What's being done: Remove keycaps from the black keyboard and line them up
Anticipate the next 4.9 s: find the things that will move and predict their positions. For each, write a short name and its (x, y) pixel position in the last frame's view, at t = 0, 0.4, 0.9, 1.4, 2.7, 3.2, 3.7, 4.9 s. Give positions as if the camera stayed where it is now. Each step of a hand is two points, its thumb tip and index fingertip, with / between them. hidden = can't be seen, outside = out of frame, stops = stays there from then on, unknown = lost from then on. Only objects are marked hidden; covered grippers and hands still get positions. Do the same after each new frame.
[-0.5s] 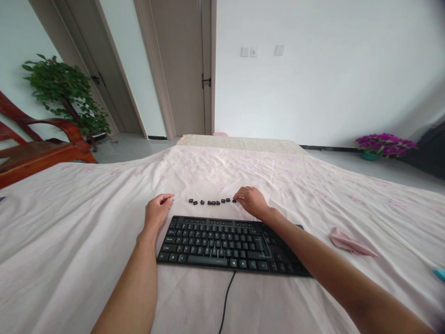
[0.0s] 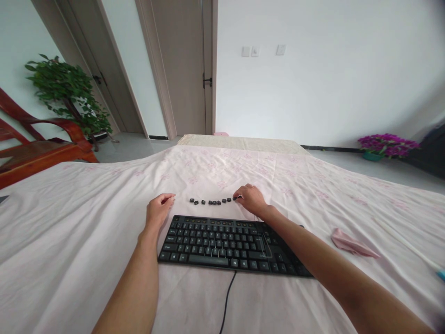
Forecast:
right hand: (238, 199)/(235, 198) (238, 200)/(234, 197) (244, 200)/(240, 201) (242, 199)/(240, 199) (240, 199)/(239, 198) (241, 202)/(239, 198) (249, 196)/(247, 195) (246, 200)/(243, 197)

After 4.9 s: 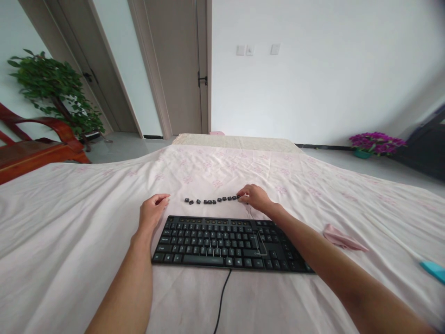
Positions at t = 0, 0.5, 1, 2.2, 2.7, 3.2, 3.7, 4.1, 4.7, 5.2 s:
black keycap: (249, 202) (249, 202) hidden (243, 196) stops
right hand: (241, 199)/(238, 196) (250, 201)/(248, 200) (249, 201)/(249, 201) (246, 197)/(243, 197) (253, 194)/(247, 191) (246, 197)/(243, 196) (245, 196)/(242, 196) (245, 196)/(243, 197) (245, 197)/(242, 197) (254, 193)/(251, 192)

